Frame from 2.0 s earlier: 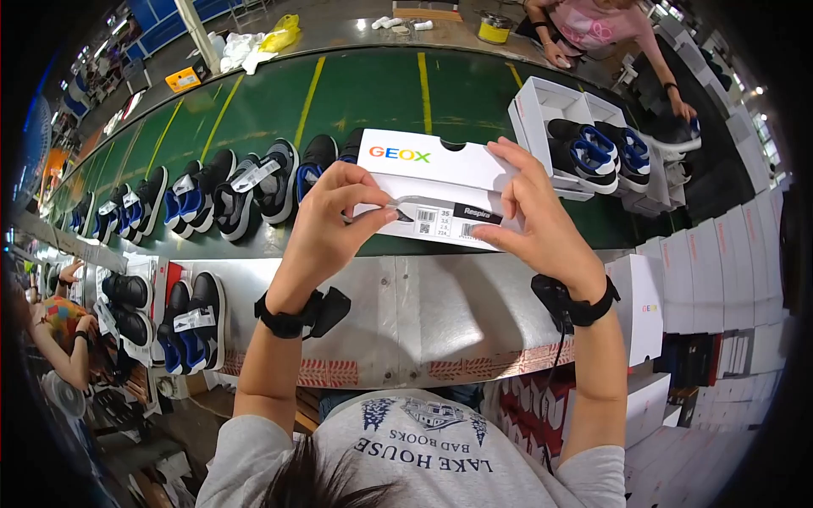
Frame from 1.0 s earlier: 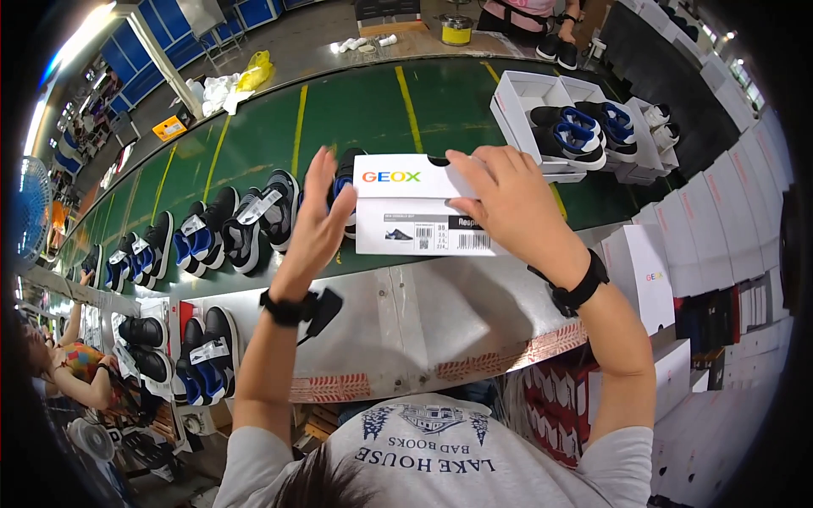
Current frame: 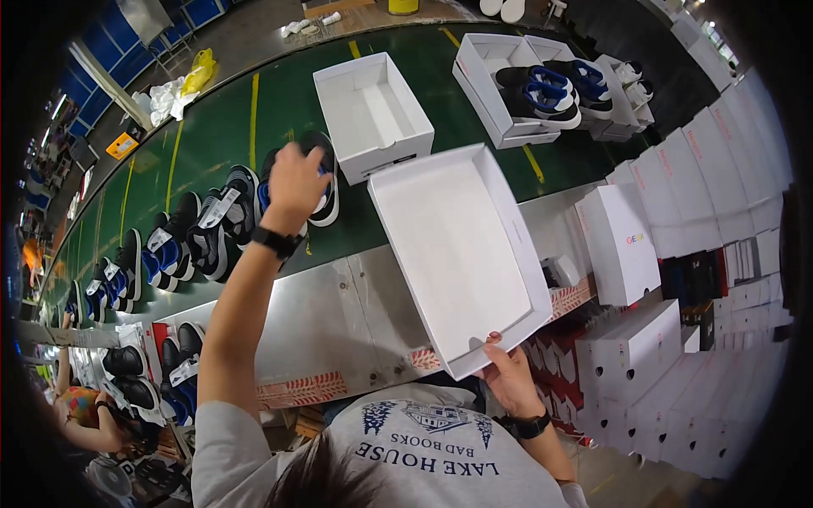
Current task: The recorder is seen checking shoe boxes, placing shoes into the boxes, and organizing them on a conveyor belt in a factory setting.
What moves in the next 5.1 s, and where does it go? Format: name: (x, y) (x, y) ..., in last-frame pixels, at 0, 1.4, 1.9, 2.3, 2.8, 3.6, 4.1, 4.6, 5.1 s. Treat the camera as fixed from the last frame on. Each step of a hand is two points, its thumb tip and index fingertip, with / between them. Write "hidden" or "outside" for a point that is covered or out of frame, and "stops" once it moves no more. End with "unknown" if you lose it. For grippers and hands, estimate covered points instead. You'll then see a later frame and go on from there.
white shoe box base: (372, 114) (392, 131) (392, 122) (405, 129) (441, 121) (471, 113) (430, 93) stops
white GEOX box lid: (460, 258) (453, 264) (453, 264) (453, 264) (440, 219) (469, 177) (505, 152) stops
barcode label sticker: (391, 163) (406, 156) (395, 148) (408, 180) hidden hidden hidden hidden hidden
pair of black and blue sneakers: (302, 182) (404, 103) (401, 86) (409, 97) (466, 138) (485, 119) (467, 100) stops
small hand stamp: (559, 272) (435, 341) (549, 231) (553, 258) stops
white shoe box base: hidden hidden hidden hidden hidden (655, 364) (632, 406) (385, 238) (322, 234)
white GEOX box lid: hidden hidden hidden hidden hidden (661, 330) (708, 386) (380, 177) (318, 166)
barcode label sticker: (220, 208) (220, 208) (220, 208) (220, 208) (220, 208) (220, 208) (220, 208) (269, 188) (350, 195)
left hand: (328, 175)/(317, 157) (382, 156)/(356, 132) (363, 138)/(348, 125) (364, 173)/(339, 170) (413, 203)/(399, 197) (436, 175)/(426, 162) (407, 178)/(397, 154) (253, 201)/(238, 198) (288, 202)/(286, 192)
right hand: (487, 348)/(490, 335) (453, 348)/(444, 336) (558, 244)/(572, 228) (543, 309)/(555, 294) (495, 204)/(486, 203) (621, 387)/(652, 364) (714, 403)/(708, 392) (463, 216)/(444, 170) (391, 244)/(361, 166)

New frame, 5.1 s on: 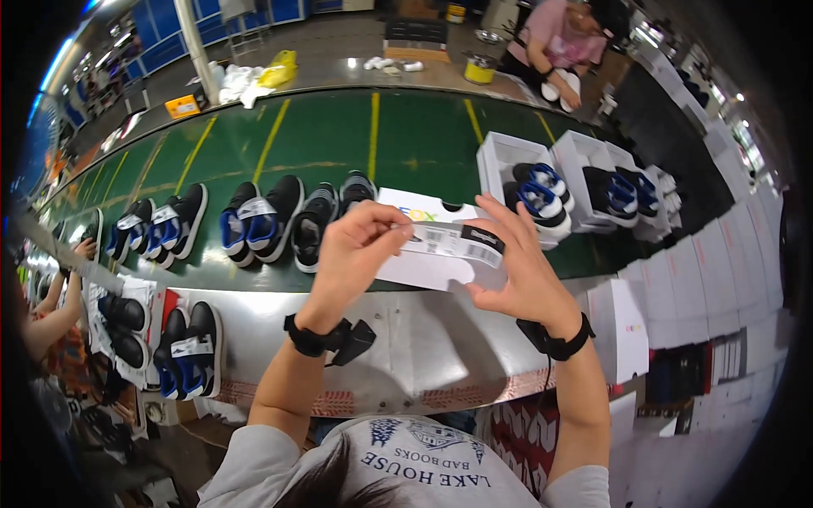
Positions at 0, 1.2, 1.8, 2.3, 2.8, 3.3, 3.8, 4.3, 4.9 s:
small hand stamp: (567, 337) (567, 337) (567, 337) (567, 337) (567, 337) (567, 337) (570, 319) (457, 388) (560, 346)
white shoe box base: (426, 264) (478, 257) (493, 242) (521, 282) (464, 188) (502, 203) (502, 203) (502, 203) (494, 197)
white GEOX box lid: (429, 210) (458, 209) (452, 197) (511, 193) (560, 229) (497, 325) stops
barcode label sticker: (447, 241) (475, 258) (470, 244) (506, 309) (452, 235) (475, 237) (475, 237) (475, 237) (482, 232)
pair of black and grey sneakers: (330, 218) (330, 218) (330, 218) (330, 218) (330, 218) (391, 225) (438, 147) (500, 185) (503, 187)
left hand: (405, 230)/(404, 220) (414, 260)/(423, 236) (407, 277)/(401, 219) (477, 279)/(461, 202) (413, 221)/(416, 216) (379, 256)/(376, 236) (434, 121)/(421, 134) (504, 158)/(497, 167) (455, 223)/(448, 212)
right hand: (471, 289)/(473, 224) (502, 259)/(512, 243) (490, 216)/(499, 188) (532, 231)/(554, 194) (611, 339)/(592, 325) (506, 393)/(515, 391) (572, 329)/(587, 314) (475, 393)/(468, 380) (570, 353)/(589, 338)

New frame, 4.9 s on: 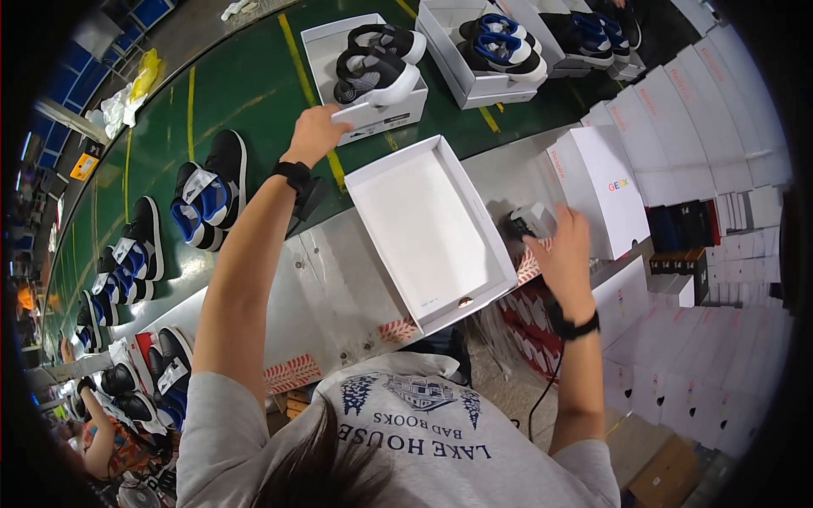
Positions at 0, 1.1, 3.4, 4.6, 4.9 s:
small hand stamp: (527, 225) (547, 216) (547, 216) hidden hidden
white shoe box base: (362, 83) (318, 74) (248, 165) stops
white GEOX box lid: (429, 232) (393, 121) (309, 335) stops
pair of black and grey sneakers: (379, 65) (325, 50) (257, 141) stops
white shoe box base: hidden hidden (146, 507) (374, 382) (371, 345)
white GEOX box lid: hidden hidden (122, 501) (371, 300) (351, 245)
barcode label sticker: (198, 184) (198, 184) (198, 184) (263, 105) (391, 165)
left hand: (349, 125)/(339, 117) (362, 152)/(350, 122) unknown
right hand: (538, 234)/(556, 211) (400, 159)/(394, 158) (377, 205)/(384, 192) (472, 375)/(462, 348) (490, 335)/(510, 240)

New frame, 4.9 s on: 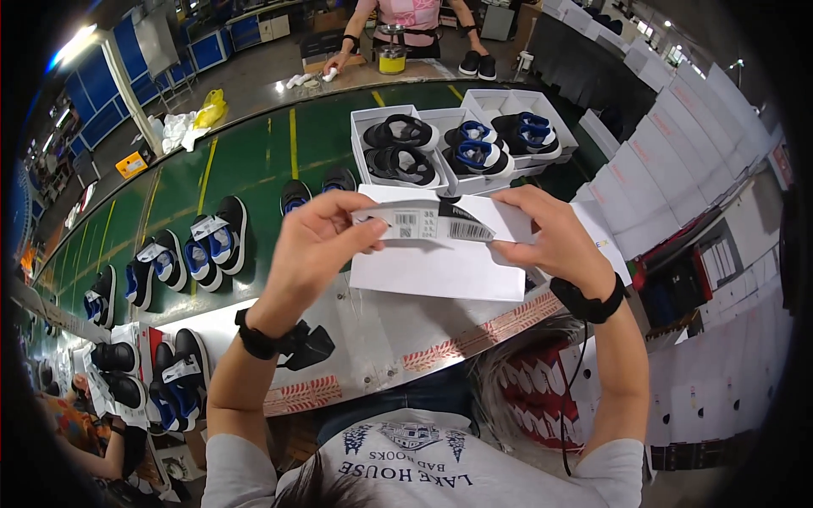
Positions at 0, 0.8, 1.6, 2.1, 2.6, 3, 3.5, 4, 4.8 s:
white shoe box base: (438, 267) (435, 270) (429, 279) (441, 272) (418, 270) (418, 269) (404, 297) (266, 342) (248, 357)
white GEOX box lid: (438, 203) (428, 214) (427, 223) (436, 209) (429, 220) (424, 217) (401, 201) (411, 272) (426, 283)
barcode label sticker: (426, 224) (442, 253) (445, 285) (444, 270) (416, 278) (428, 275) (416, 328) hidden hidden
left hand: (369, 222)/(369, 201) (390, 246)/(382, 238) (391, 284)/(386, 272) (382, 266)/(387, 245) (478, 340)/(503, 295) (363, 320)/(336, 247) (369, 309)/(325, 216) (236, 428)/(234, 419) (394, 309)/(387, 300)
right hand: (501, 248)/(502, 200) (484, 272)/(505, 266) unknown

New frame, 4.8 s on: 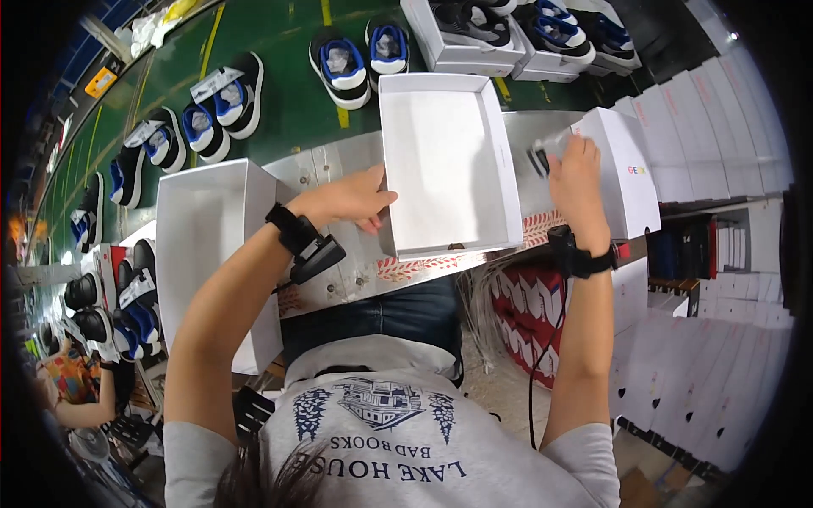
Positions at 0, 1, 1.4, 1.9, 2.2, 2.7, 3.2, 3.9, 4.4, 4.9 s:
small hand stamp: (547, 155) (528, 161) (543, 186) (531, 184) stops
white shoe box base: (216, 254) (216, 254) (216, 254) (216, 254) (216, 254) (295, 90) (402, 4) (388, 17) (387, 3) (387, 3)
white GEOX box lid: (447, 165) (440, 161) (440, 161) (378, 111) (353, 51) (353, 51) (353, 51) (399, 88) (405, 52) (405, 52)
pair of black and blue sneakers: (361, 61) (361, 48) (331, 27) (171, 303) (172, 292) (112, 201) (234, 34) (407, 27) outside outside
left hand: (400, 196)/(392, 182) (402, 77)/(386, 54) (335, 5)/(317, 18) (155, 347)/(142, 335) (154, 342)/(146, 332) (57, 328)/(86, 279) (148, 85)/(174, 84) (436, 16)/(408, 15) (196, 162)/(191, 141) outside
right hand: (549, 158)/(561, 139) (542, 174)/(552, 148) (521, 202)/(547, 181) (468, 146)/(471, 152) (317, 157)/(347, 140) (384, 52)/(390, 26) outside (445, 81)/(447, 86) (439, 60)/(436, 62) (376, 112)/(390, 101)

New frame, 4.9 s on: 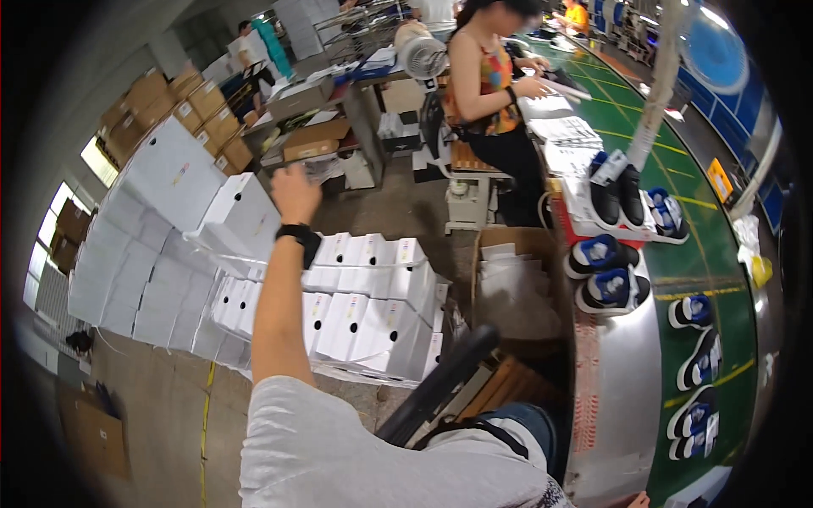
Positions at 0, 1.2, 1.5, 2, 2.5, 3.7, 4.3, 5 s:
white GEOX shoe box with lid: (241, 218) (716, 327) (630, 497) (624, 503) outside outside (663, 497) (664, 471)
barcode label sticker: (723, 432) (723, 432) (723, 432) (709, 435) hidden hidden hidden (669, 475)
left hand: (311, 182)/(298, 170) (594, 309)/(618, 245) (565, 484)/(571, 485) (704, 420)/(711, 403) unknown
right hand: (640, 490)/(641, 496) (647, 491)/(642, 489) outside outside unknown

